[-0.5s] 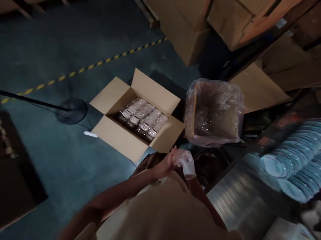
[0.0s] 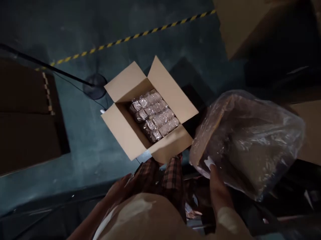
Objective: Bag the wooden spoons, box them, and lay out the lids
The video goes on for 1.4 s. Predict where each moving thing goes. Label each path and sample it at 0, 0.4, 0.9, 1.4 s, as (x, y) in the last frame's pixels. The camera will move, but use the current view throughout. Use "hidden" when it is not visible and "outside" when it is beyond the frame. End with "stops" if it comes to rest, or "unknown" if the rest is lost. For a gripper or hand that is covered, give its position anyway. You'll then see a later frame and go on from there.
plastic-lined cardboard box: (240, 159) (243, 149) (245, 141) (245, 141)

